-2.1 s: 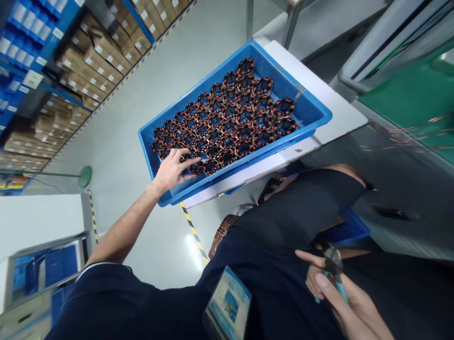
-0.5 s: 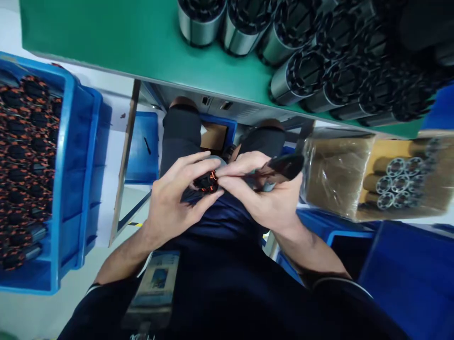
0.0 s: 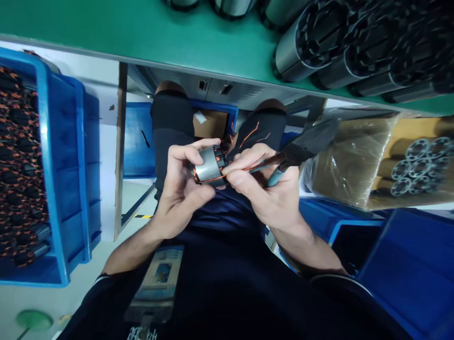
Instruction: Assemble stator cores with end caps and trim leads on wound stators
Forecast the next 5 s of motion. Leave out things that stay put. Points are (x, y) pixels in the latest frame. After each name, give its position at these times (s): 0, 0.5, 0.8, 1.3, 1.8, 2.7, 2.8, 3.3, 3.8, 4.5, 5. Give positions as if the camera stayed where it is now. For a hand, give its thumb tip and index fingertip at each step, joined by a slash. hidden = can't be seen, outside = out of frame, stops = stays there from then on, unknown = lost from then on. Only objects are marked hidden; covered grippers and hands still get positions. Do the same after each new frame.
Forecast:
blue-handled wire cutters: (294, 154) (259, 145) (231, 183) (233, 185) (229, 177) (216, 155) (223, 170) (238, 185) (240, 190) (242, 189) (246, 183)
copper-wound stator with leads: (209, 164) (190, 155) (184, 150) (188, 155) (189, 156) (185, 164) (188, 169) (193, 168) (203, 171) (207, 175) (206, 177)
left hand: (214, 186)/(204, 164) (190, 160)/(180, 156) (189, 163)/(181, 146) (196, 169)/(186, 164) (200, 168)/(188, 162) unknown
right hand: (224, 168)/(221, 175) (236, 171)/(226, 149) (234, 192)/(209, 164) (236, 191)/(209, 159) (219, 182)/(208, 160) (194, 180)/(201, 175) (200, 191)/(206, 183) (234, 188)/(212, 169) (238, 189)/(216, 169) (240, 187)/(216, 166) (238, 182)/(218, 160)

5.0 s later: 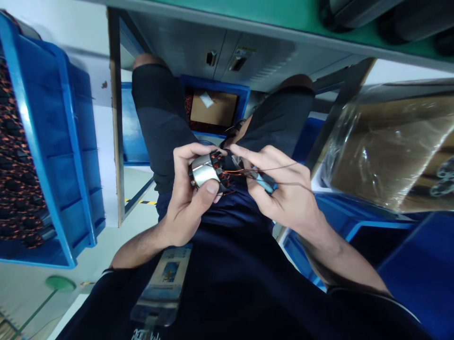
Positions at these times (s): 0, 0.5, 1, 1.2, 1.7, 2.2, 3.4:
blue-handled wire cutters: (258, 178) (251, 183) (244, 174) (251, 157) (248, 234) (198, 186) outside
copper-wound stator with leads: (208, 173) (216, 181) (214, 170) (205, 167) (199, 201) outside (60, 217)
left hand: (215, 184)/(211, 152) (215, 182)/(220, 170) (207, 157)/(213, 148) (202, 157)/(208, 144) (219, 240)/(157, 157) (41, 241)/outside (65, 239)/(77, 228)
right hand: (248, 175)/(225, 149) (252, 182)/(223, 154) (241, 168)/(220, 149) (228, 172)/(217, 156) (205, 215)/(218, 214) (184, 187)/(175, 189) (5, 170)/outside

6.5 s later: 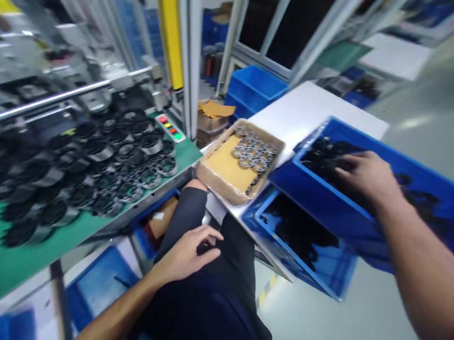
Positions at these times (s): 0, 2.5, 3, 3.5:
black plastic end cap: hidden (225, 261) (220, 251) (220, 248)
black plastic end cap: hidden (243, 283) (240, 267) (241, 263)
left hand: (219, 246)/(223, 241) (211, 248)/(208, 231) (207, 250)/(216, 225) unknown
right hand: (325, 157)/(333, 153) (214, 279)/(224, 255) (211, 271)/(220, 235) (211, 267)/(220, 234)

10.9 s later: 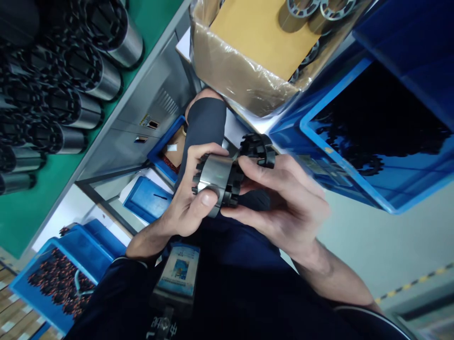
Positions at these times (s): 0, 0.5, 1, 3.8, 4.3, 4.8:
steel stator core: (215, 179) (211, 172) (187, 148) hidden hidden hidden
steel stator core: hidden (217, 209) (206, 191) (67, 169) hidden hidden
black plastic end cap: (233, 184) (228, 172) (207, 141) hidden hidden hidden
black plastic end cap: (257, 151) (245, 138) (226, 193) hidden hidden hidden
left hand: (214, 185)/(225, 151) (192, 166)/(226, 167) (158, 133)/(208, 145) (84, 169)/(46, 153) (58, 184)/outside (300, 34)/outside
right hand: (217, 208)/(239, 153) (220, 193)/(233, 143) (237, 185)/(235, 174) unknown

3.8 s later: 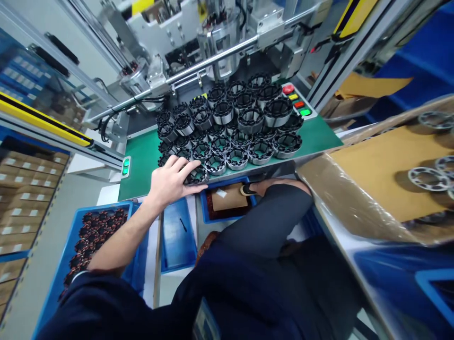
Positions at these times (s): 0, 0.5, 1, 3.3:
left hand: (204, 181)/(196, 163) (205, 186)/(184, 155) (441, 210)/(450, 185) unknown

